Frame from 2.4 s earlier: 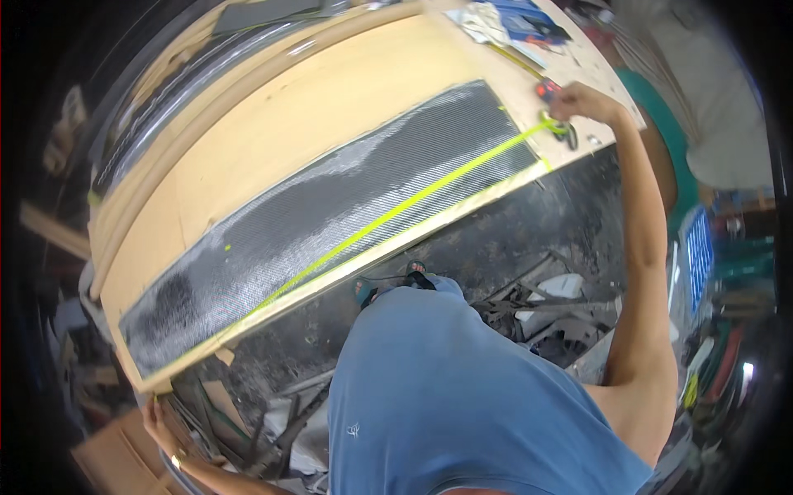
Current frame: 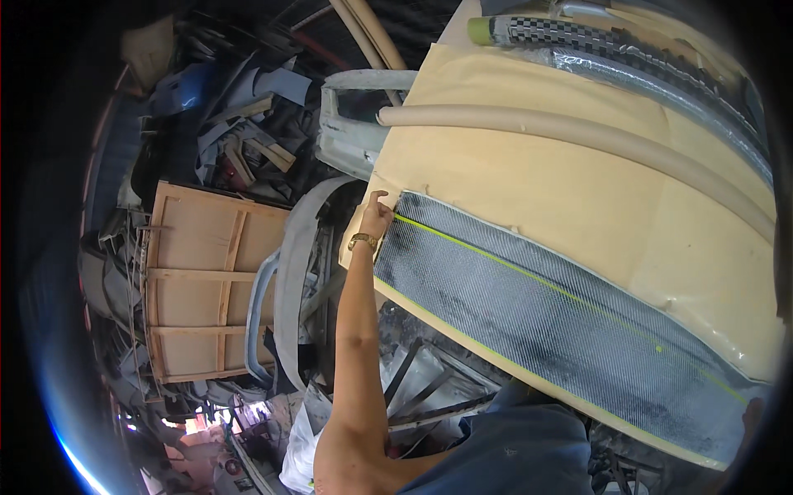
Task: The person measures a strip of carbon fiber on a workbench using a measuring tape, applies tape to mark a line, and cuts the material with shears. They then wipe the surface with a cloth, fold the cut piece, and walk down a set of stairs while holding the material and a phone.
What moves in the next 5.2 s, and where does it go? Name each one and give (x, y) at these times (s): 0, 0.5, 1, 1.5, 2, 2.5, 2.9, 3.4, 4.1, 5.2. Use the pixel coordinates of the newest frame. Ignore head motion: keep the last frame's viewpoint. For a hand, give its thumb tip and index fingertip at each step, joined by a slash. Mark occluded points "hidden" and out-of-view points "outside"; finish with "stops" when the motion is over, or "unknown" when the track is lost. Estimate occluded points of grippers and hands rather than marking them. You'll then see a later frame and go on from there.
strip of neon green tape: (558, 290) (559, 295) (575, 303) (587, 322) (576, 312) (577, 312) (577, 312) (577, 310) (578, 315) (566, 307)
left hand: (389, 216)/(386, 196) (393, 217)/(392, 197) (402, 203)/(400, 198) (380, 207)/(380, 186) (373, 206)/(374, 185) (375, 205)/(375, 185) (375, 205)/(376, 185) (377, 201)/(376, 182) (385, 202)/(381, 185) (377, 208)/(378, 187)

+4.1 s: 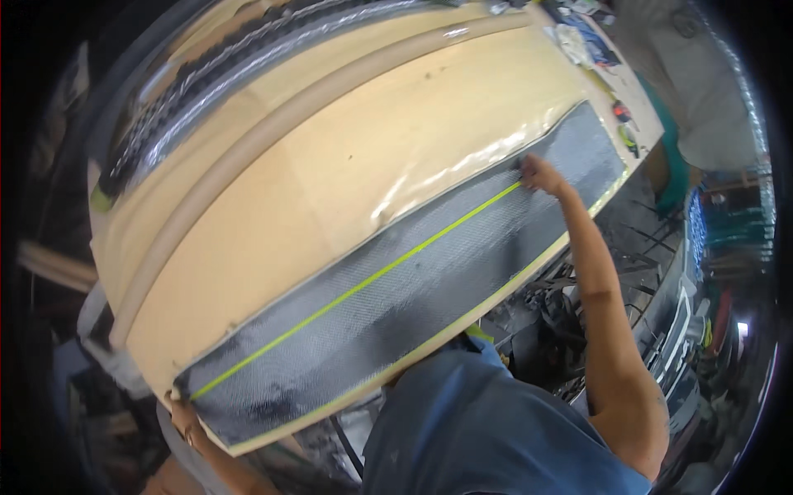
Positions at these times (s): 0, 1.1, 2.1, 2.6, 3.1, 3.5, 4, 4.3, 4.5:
strip of neon green tape: (357, 288) (342, 298) (342, 295) (344, 286) (338, 304) (341, 302) (524, 207) stops
left hand: (184, 410)/(169, 404) (187, 419)/(170, 408) (196, 417)/(180, 428) (192, 420)/(184, 425) (184, 416)/(174, 416) (186, 422)/(176, 420) (222, 394)/(204, 385) (354, 322)/(324, 306) (299, 356)/(262, 351)
right hand: (511, 174)/(511, 162) (510, 171)/(514, 159) (512, 171)/(534, 162) (507, 166)/(524, 154) (448, 250)/(450, 221) (414, 279)/(407, 244) (465, 248)/(469, 211) (430, 264)/(424, 229) (442, 252)/(438, 215)

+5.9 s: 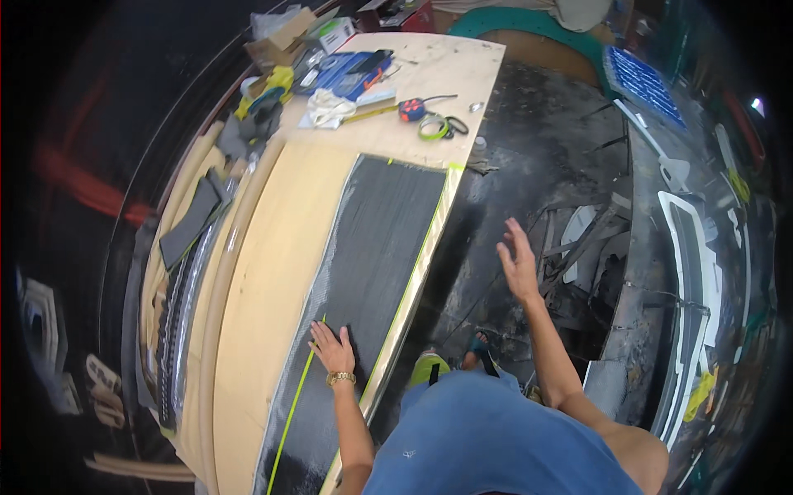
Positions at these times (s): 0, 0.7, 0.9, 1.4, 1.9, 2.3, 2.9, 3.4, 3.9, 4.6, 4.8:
roll of neon green tape: (432, 127) (426, 131) (431, 130) (386, 187) (388, 202) (392, 190) (400, 178) (397, 168) (395, 166) stops
left hand: (341, 332)/(317, 325) (394, 291)/(394, 289) (370, 276)/(369, 273) (394, 205)/(376, 197) (365, 239)/(362, 242) (345, 260)/(344, 261) (328, 287)/(326, 288) (320, 292)/(322, 293) (315, 292)/(316, 293) stops
right hand: (497, 247)/(506, 223) (445, 142)/(435, 133) (437, 142)/(433, 138) (405, 201)/(404, 204) (419, 210)/(411, 204) (412, 193)/(404, 187) (412, 177)/(406, 169) (416, 169)/(408, 164) (419, 166)/(407, 160) (413, 161)/(402, 157) (414, 161)/(403, 157)

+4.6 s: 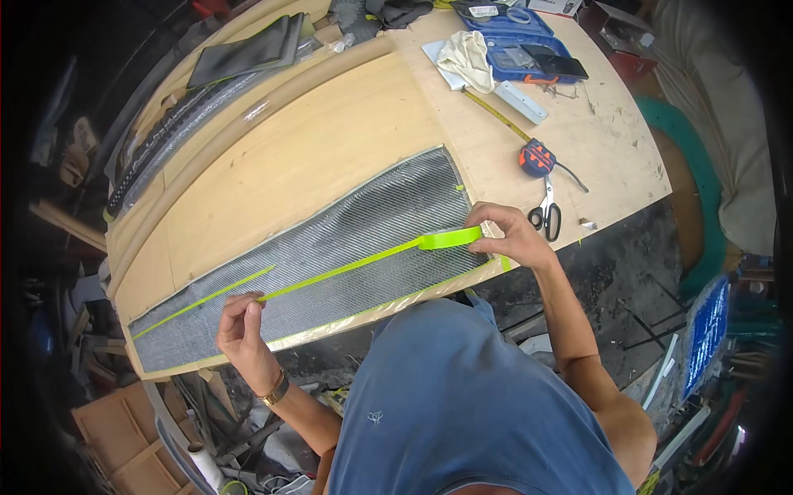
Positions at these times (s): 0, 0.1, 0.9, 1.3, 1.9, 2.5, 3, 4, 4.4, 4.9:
roll of neon green tape: (451, 238) (452, 238) (455, 238) (462, 241) (467, 246) (478, 225) (483, 223) (479, 226) stops
left hand: (256, 303)/(256, 301) (256, 304)/(256, 302) (254, 309)/(254, 309) (248, 313)/(248, 312) (229, 316)/(227, 314) (212, 317)/(210, 310) (209, 323)/(212, 318) (206, 335)/(210, 333) (203, 333)/(205, 329) (197, 331)/(199, 327)
right hand: (471, 252)/(468, 232) (472, 252)/(468, 233) (471, 250)/(470, 234) (468, 250)/(467, 233) (484, 258)/(474, 232) (489, 237)/(482, 218) (480, 237)/(474, 217) (471, 238)/(476, 221) (470, 243)/(474, 225) (493, 244)/(483, 223)

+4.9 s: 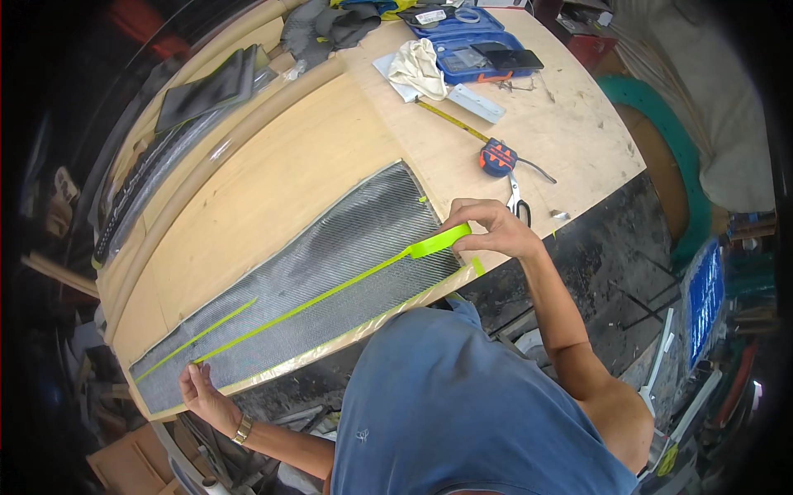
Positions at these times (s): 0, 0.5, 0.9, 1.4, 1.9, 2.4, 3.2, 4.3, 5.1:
roll of neon green tape: (440, 241) (444, 235) (444, 236) (446, 235) (454, 229) (460, 229) (444, 206) (460, 202) (468, 202)
left hand: (190, 369)/(191, 364) (189, 374)/(190, 369) (189, 374)/(190, 370) (189, 377)/(189, 372) (190, 380)/(190, 375) (232, 329)/(226, 326) (256, 310)/(257, 309) (269, 325)/(267, 325) (239, 340)/(234, 345)
right hand: (454, 254)/(442, 233) (455, 247)/(444, 230) (450, 251)/(441, 232) (449, 251)/(439, 232) (451, 242)/(445, 226) (478, 222)/(458, 212) (456, 209)/(438, 202) (473, 207)/(456, 195) (472, 206)/(466, 198)

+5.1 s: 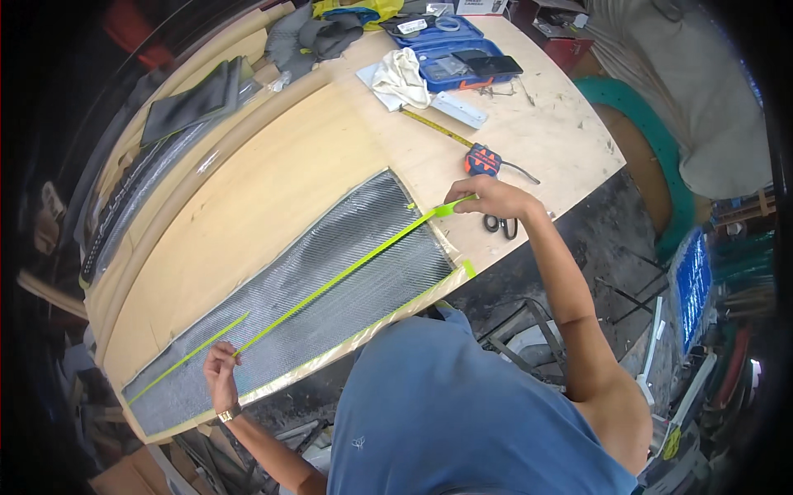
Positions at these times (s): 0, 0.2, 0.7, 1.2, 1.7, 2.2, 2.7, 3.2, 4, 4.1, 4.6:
roll of neon green tape: (454, 207) (451, 206) (449, 196) (453, 184) (456, 183) (462, 180) (460, 182) (463, 202) (449, 194) (447, 192) (442, 191)
left hand: (232, 358)/(228, 362) (223, 365)/(217, 371) (194, 391)/(194, 400) (186, 440)/(186, 446) (188, 449)/(188, 453) (188, 446)/(187, 451) (191, 457)/(192, 462) (195, 375)/(192, 372) (250, 319)/(249, 320) stops
right hand: (458, 211)/(451, 204) (455, 210)/(447, 203) (453, 204)/(446, 193) (461, 202)/(454, 186) (464, 199)/(457, 184) (468, 194)/(463, 178) (461, 196)/(457, 181) (461, 200)/(458, 191) (461, 190)/(453, 188) (459, 190)/(452, 188) (453, 188)/(448, 186)

